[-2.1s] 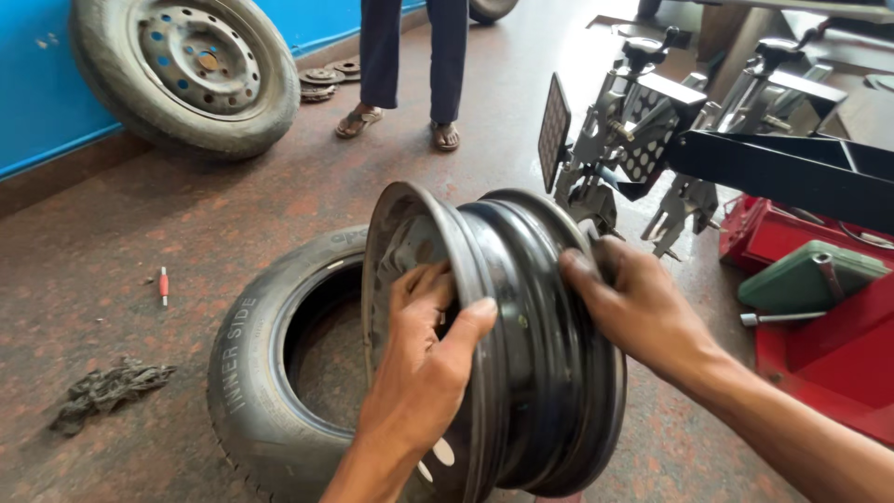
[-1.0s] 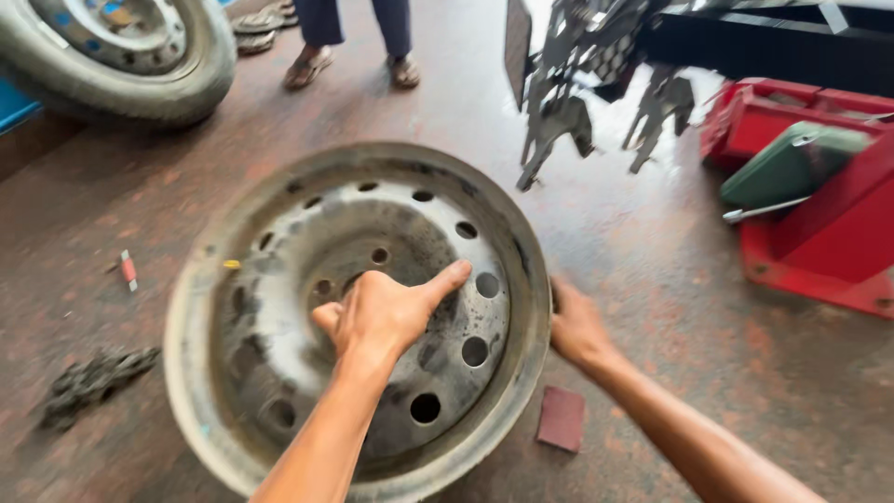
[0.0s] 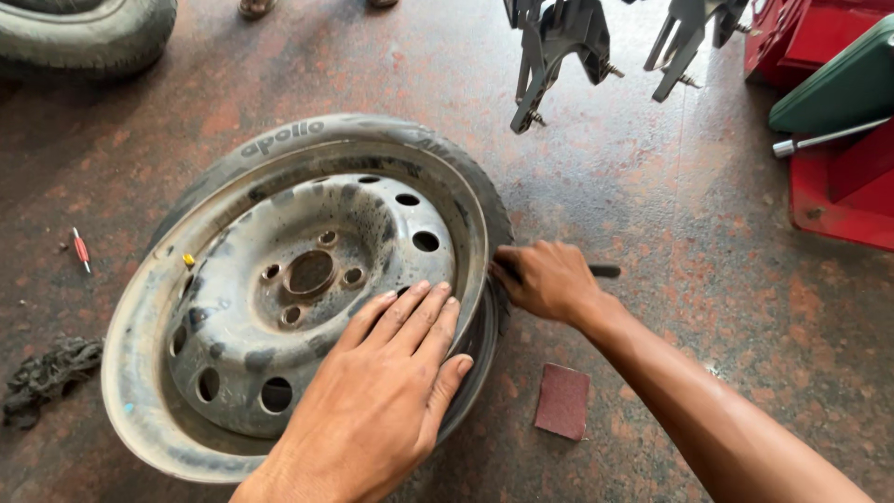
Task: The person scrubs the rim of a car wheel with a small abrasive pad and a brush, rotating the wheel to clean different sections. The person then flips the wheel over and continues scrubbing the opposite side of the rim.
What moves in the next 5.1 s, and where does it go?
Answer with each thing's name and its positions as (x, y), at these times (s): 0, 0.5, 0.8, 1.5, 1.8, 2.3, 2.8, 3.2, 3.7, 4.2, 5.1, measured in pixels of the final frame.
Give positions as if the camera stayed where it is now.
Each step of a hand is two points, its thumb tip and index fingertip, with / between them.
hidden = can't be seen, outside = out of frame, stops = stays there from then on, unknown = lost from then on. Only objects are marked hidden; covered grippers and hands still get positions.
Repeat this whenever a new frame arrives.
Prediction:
grey steel wheel rim: (300, 300) (291, 310) (288, 305) (288, 303) (271, 316) (278, 309) (307, 311) (283, 308) (292, 298) (314, 284) (302, 307)
thin dark metal scraper tool: (559, 268) (557, 322) (548, 318) (562, 292) (554, 381) (562, 424) (562, 359) (563, 307) (574, 352) (575, 321) (603, 319)
left hand: (462, 364)/(449, 299) (461, 363)/(440, 308) (462, 357)/(435, 345) (464, 354)/(439, 349) (456, 361)/(431, 350) (462, 352)/(437, 344) (373, 424)/(306, 422) (400, 377)/(385, 398) (424, 357)/(423, 371) (476, 347)/(425, 364) (500, 323)/(444, 358)
right hand: (493, 267)/(499, 266) (488, 303)/(508, 309) (488, 301)/(509, 309) (502, 296)/(507, 286) (483, 360)/(494, 356) (486, 386)/(491, 375) (508, 343)/(506, 329) (496, 319)/(499, 313) (507, 339)/(505, 334) (518, 323)/(524, 321) (518, 341)/(528, 339)

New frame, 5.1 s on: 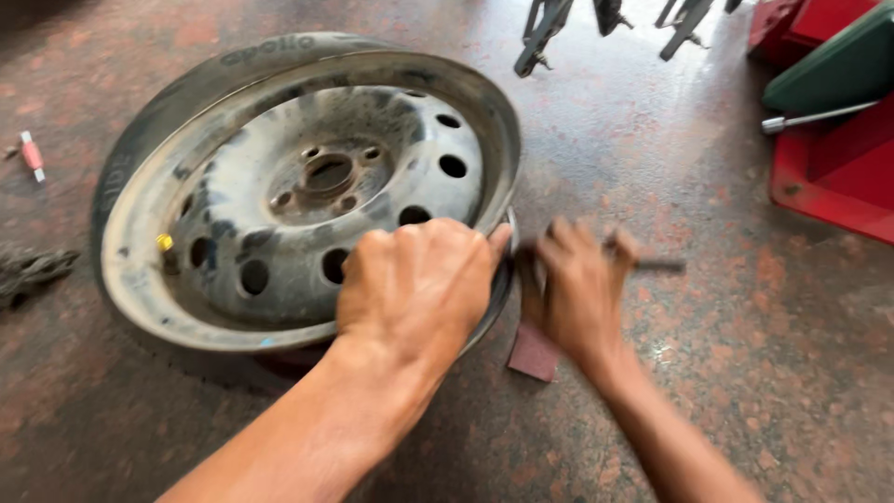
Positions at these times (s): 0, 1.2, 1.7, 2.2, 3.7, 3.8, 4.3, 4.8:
grey steel wheel rim: (314, 200) (319, 191) (346, 207) (314, 209) (307, 194) (302, 197) (307, 181) (311, 200)
thin dark metal scraper tool: (605, 258) (574, 348) (552, 260) (577, 226) (576, 260) (573, 246) (601, 246) (580, 289)
left hand: (514, 237)/(451, 273) (527, 200)/(476, 249) (411, 316)/(338, 318) (495, 241)/(439, 277) (494, 231)/(441, 264) (493, 238)/(444, 275) (496, 237)/(454, 274) (497, 235)/(456, 270)
right hand: (519, 275)/(528, 275) (504, 321)/(509, 316) (536, 236)/(537, 238) (521, 224)/(513, 218) (524, 259)/(521, 247) (513, 241)/(510, 229) (516, 258)/(511, 246) (508, 281)/(506, 270)

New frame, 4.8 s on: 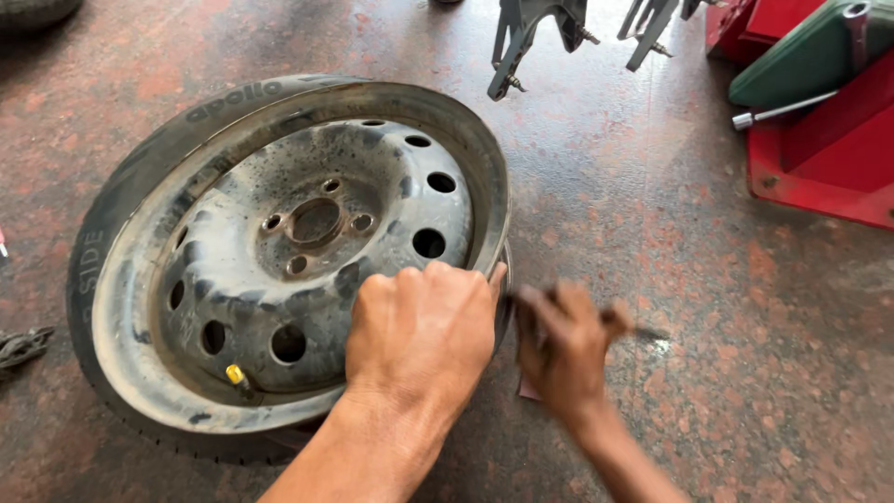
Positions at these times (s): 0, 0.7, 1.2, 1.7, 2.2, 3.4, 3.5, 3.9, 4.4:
grey steel wheel rim: (302, 254) (342, 235) (292, 256) (284, 252) (287, 244) (309, 243) (302, 243) (301, 252) (300, 262)
thin dark metal scraper tool: (590, 317) (546, 237) (578, 243) (575, 311) (560, 282) (601, 250) (556, 195) (544, 131) (568, 222)
left hand: (503, 274)/(462, 312) (402, 378)/(314, 374) (481, 294)/(418, 331) (489, 290)/(428, 333) (488, 299)/(429, 332) (394, 341)/(333, 332) (341, 369)/(271, 349) (421, 340)/(361, 360) (433, 335)/(385, 342)
right hand: (514, 313)/(510, 302) (531, 209)/(532, 206) (521, 244)/(516, 235) (497, 298)/(499, 299) (506, 295)/(510, 294) (569, 221)/(567, 222) (536, 171)/(533, 165) (508, 80)/(509, 73) (508, 229)/(498, 224)

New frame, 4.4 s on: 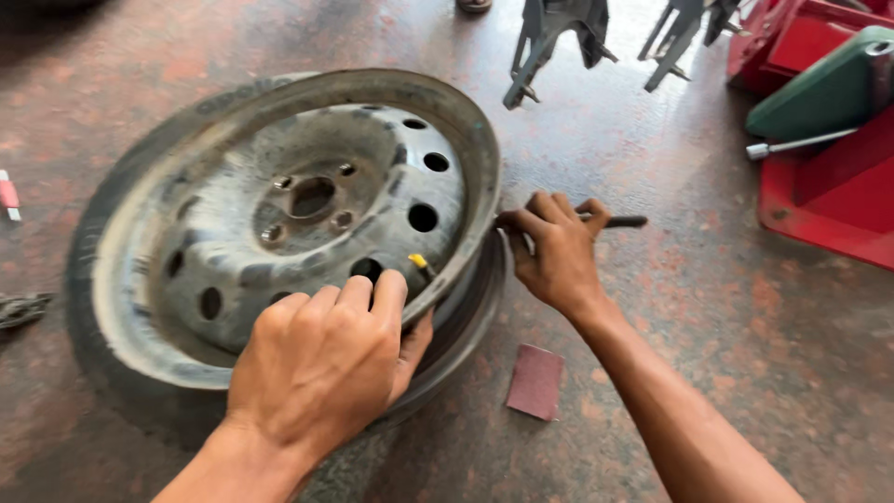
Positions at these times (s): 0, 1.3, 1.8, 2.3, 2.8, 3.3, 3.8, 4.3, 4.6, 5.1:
grey steel wheel rim: (300, 233) (294, 216) (312, 209) (324, 204) (339, 209) (314, 223) (289, 208) (289, 215) (300, 221) (300, 222)
thin dark metal scraper tool: (573, 221) (582, 264) (571, 337) (571, 328) (596, 158) (590, 142) (581, 287) (572, 256) (573, 245) (595, 282)
left hand: (426, 317)/(377, 319) (414, 297)/(403, 298) (415, 282)/(413, 283) (422, 295)/(417, 297) (351, 345)/(278, 320) (444, 283)/(422, 304) (437, 270)/(388, 295) (430, 284)/(382, 315) (421, 299)/(392, 323) (423, 286)/(407, 309)
right hand: (512, 224)/(502, 220) (510, 249)/(506, 237) (507, 317)/(500, 299) (511, 318)/(507, 305) (576, 128)/(576, 124) (551, 113)/(560, 123) (507, 281)/(508, 275) (507, 253)/(505, 250) (516, 241)/(513, 237) (515, 265)/(515, 264)

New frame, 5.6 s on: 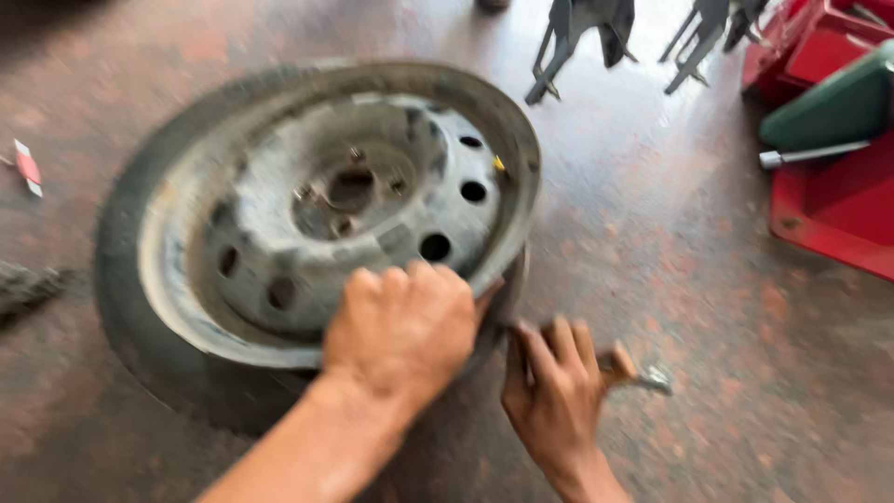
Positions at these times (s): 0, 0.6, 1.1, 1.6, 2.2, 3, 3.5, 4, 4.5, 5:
grey steel wheel rim: (339, 217) (320, 230) (365, 177) (334, 203) (307, 198) (321, 207) (320, 205) (322, 205) (334, 190) (311, 208)
thin dark metal scraper tool: (587, 355) (550, 373) (574, 129) (594, 226) (578, 288) (568, 233) (594, 247) (580, 336) (532, 167) (582, 251)
left hand: (464, 275)/(443, 294) (465, 291)/(415, 311) (368, 318)/(297, 300) (472, 282)/(405, 309) (457, 281)/(397, 301) (451, 296)/(396, 322) (459, 294)/(402, 309) (451, 287)/(412, 314) (344, 322)/(283, 306) (453, 276)/(390, 309)
right hand: (523, 323)/(525, 312) (494, 350)/(495, 338) (554, 91)/(554, 82) (538, 219)/(535, 214) (519, 281)/(521, 278) (520, 227)/(517, 223) (528, 240)/(526, 236) (503, 317)/(501, 311) (513, 108)/(518, 99) (522, 249)/(521, 243)

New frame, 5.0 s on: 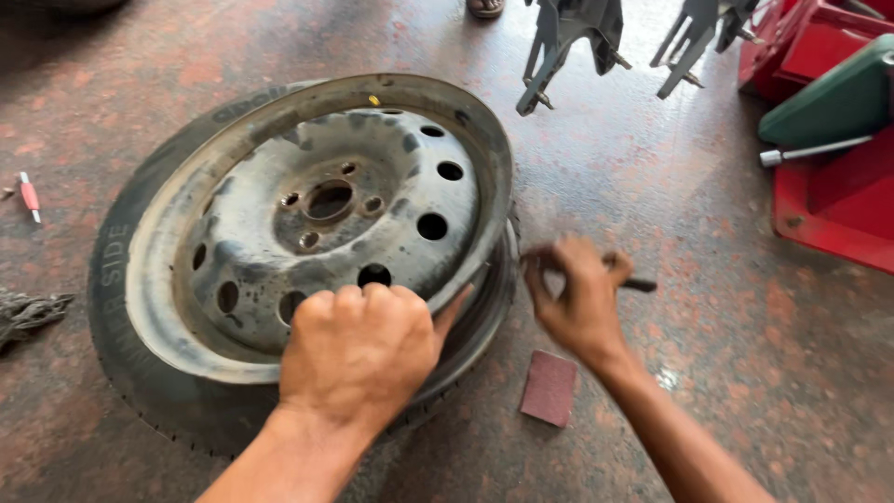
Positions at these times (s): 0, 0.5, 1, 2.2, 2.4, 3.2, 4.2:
grey steel wheel rim: (321, 232) (323, 229) (322, 234) (318, 219) (335, 216) (320, 233) (320, 220)
thin dark metal scraper tool: (590, 271) (572, 258) (568, 260) (553, 314) (583, 309) (574, 256) (567, 273)
left hand: (460, 298)/(397, 331) (448, 312)/(399, 336) (458, 325)/(398, 339) (458, 294)/(402, 319) (442, 312)/(391, 321) (473, 289)/(419, 318) (458, 286)/(420, 307)
right hand: (529, 268)/(528, 262) (513, 266)/(511, 263) (517, 252)/(516, 251) (513, 307)/(520, 300) (539, 269)/(544, 274) (527, 249)/(523, 243) (522, 266)/(520, 255)

